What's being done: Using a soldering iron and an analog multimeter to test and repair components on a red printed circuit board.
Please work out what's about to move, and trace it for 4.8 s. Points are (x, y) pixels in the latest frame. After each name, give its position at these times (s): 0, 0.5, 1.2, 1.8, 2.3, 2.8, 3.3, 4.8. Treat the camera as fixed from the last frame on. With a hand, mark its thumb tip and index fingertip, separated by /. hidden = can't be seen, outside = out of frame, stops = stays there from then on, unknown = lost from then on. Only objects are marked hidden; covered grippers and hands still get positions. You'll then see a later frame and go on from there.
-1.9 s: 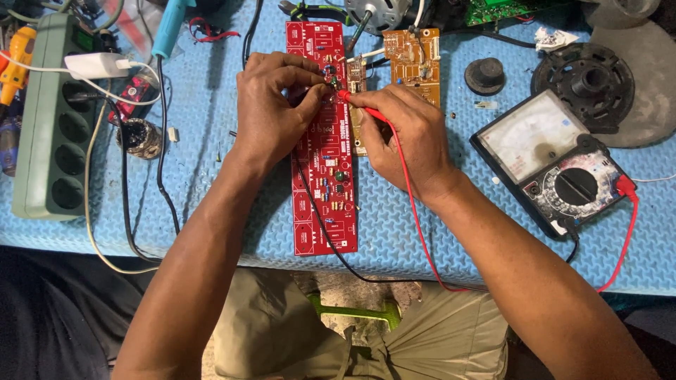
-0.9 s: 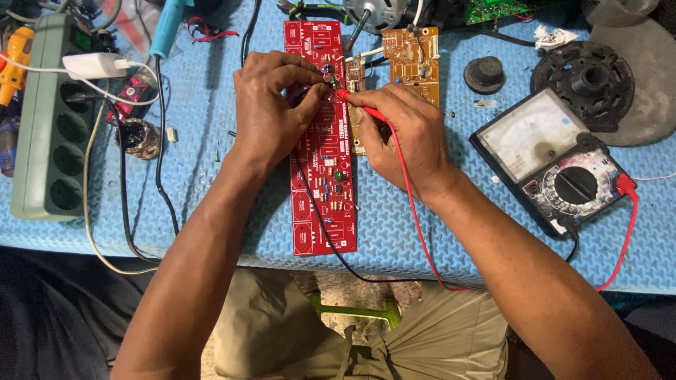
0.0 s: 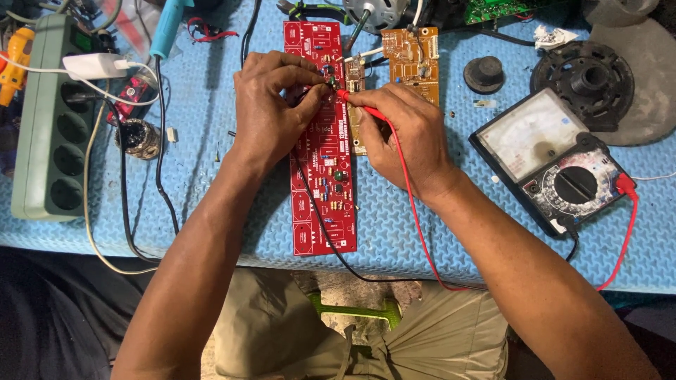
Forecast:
red multimeter probe: (361, 106) (362, 105) (361, 104) (362, 103) (361, 104) (371, 92) (385, 76) (369, 103)
black multimeter probe lead: (294, 97) (294, 97) (294, 96) (293, 97) (294, 97) (292, 95) (285, 88) (272, 88)
left hand: (325, 87)/(323, 85) (326, 86)/(322, 84) (325, 85)/(323, 85) (325, 84)/(323, 84) (325, 85)/(323, 86) (324, 81)/(319, 83) (307, 74)/(307, 70) (301, 79)/(296, 74)
right hand: (367, 111)/(351, 98) (367, 110)/(351, 97) (368, 110)/(352, 99) (367, 108)/(349, 94) (368, 109)/(350, 95) (369, 97)/(357, 84) (381, 87)/(362, 83) (362, 118)/(351, 108)

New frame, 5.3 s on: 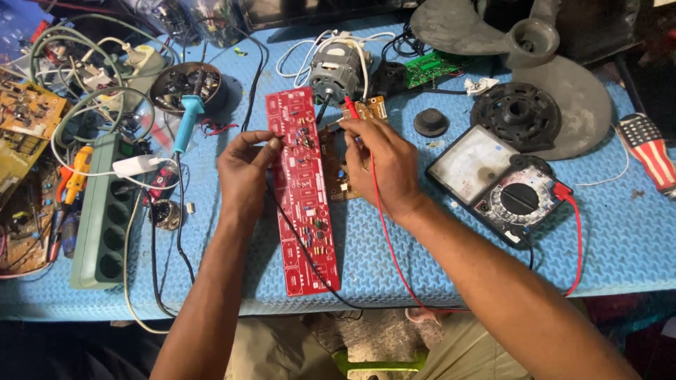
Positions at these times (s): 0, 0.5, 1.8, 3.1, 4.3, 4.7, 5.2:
long red circuit board: (301, 190) (333, 206) (325, 204) stops
red multimeter probe: (356, 118) (371, 106) (375, 164) (371, 160) stops
black multimeter probe lead: (259, 153) (300, 147) (306, 156) stops
left hand: (283, 140)/(276, 132) (325, 153)/(319, 141) (328, 155)/(332, 147) (331, 155)/(334, 152) (333, 156)/(328, 142) (334, 154)/(328, 147) (334, 152)/(333, 148)
right hand: (349, 136)/(340, 125) (370, 121)/(355, 105) (364, 163)/(362, 155) (357, 157)/(359, 155) stops

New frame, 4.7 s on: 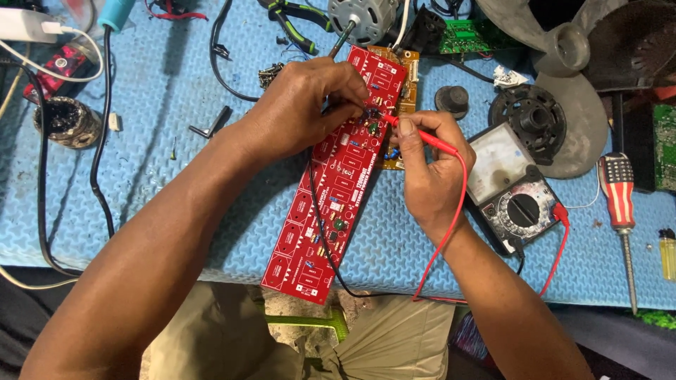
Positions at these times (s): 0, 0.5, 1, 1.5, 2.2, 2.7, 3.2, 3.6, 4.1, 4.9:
red multimeter probe: (418, 135) (418, 132) (419, 133) (420, 131) (418, 134) (419, 134) (419, 134) (420, 134) (418, 132) (398, 131)
black multimeter probe lead: (330, 104) (330, 103) (330, 100) (334, 109) (334, 110) (329, 107) (326, 104) (326, 101) (326, 98) (310, 82)
left hand: (360, 111)/(362, 101) (359, 108)/(365, 103) (360, 106)/(365, 104) (324, 102)/(373, 115) (326, 106)/(365, 113) (327, 94)/(362, 100) (350, 108)/(357, 102) (358, 117)/(362, 103) (356, 101)/(360, 98) (340, 93)/(347, 80)
right hand: (407, 124)/(403, 123) (405, 123)/(401, 123) (407, 123)/(403, 121) (409, 122)/(403, 121) (405, 123)/(400, 122) (405, 125)/(400, 121) (403, 125)/(399, 121) (403, 125)/(400, 121) (404, 123)/(400, 121) (385, 127)/(383, 119)

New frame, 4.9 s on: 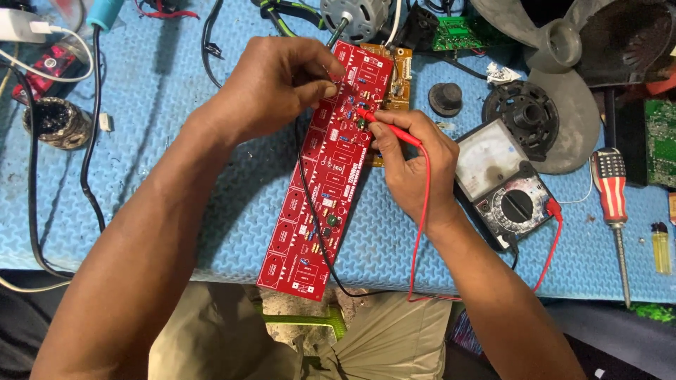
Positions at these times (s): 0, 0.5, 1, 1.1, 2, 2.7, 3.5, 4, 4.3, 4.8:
red multimeter probe: (391, 128) (390, 126) (391, 125) (391, 126) (392, 126) (392, 126) (392, 126) (392, 126) (392, 126) (408, 124)
black multimeter probe lead: (303, 80) (304, 81) (309, 84) (309, 83) (310, 83) (309, 84) (309, 84) (309, 83) (309, 83) (316, 94)
left hand: (333, 90)/(340, 78) (334, 95)/(337, 88) (342, 99)/(345, 88) (342, 99)/(345, 89) (342, 95)/(344, 87) (343, 95)/(345, 90) (343, 95)/(345, 90) (343, 95)/(345, 90) (341, 94)/(345, 91) (350, 105)/(351, 93)
right hand: (377, 125)/(376, 116) (378, 121)/(377, 114) (378, 121)/(378, 113) (378, 121)/(377, 113) (377, 122)/(378, 114) (376, 122)/(377, 113) (377, 122)/(376, 113) (377, 123)/(375, 114) (377, 123)/(375, 115) (400, 117)/(396, 113)

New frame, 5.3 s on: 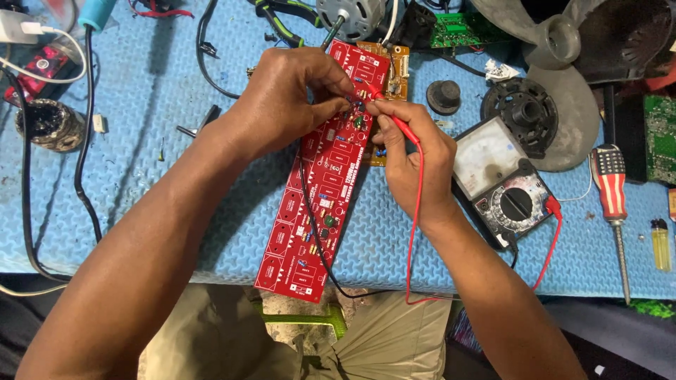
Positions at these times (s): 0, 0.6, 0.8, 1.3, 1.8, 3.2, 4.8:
red multimeter probe: (393, 116) (389, 118) (396, 115) (397, 114) (398, 115) (399, 116) (399, 129)
left hand: (349, 104)/(349, 95) (346, 104)/(346, 100) (349, 103)/(345, 98) (340, 101)/(341, 98) (338, 104)/(338, 102) (332, 90)/(343, 89) (329, 93)/(342, 91)
right hand: (382, 120)/(377, 104) (380, 124)/(372, 102) (386, 119)/(380, 99) (389, 119)/(383, 100) (388, 119)/(382, 101) (390, 118)/(382, 102) (394, 127)/(379, 117)

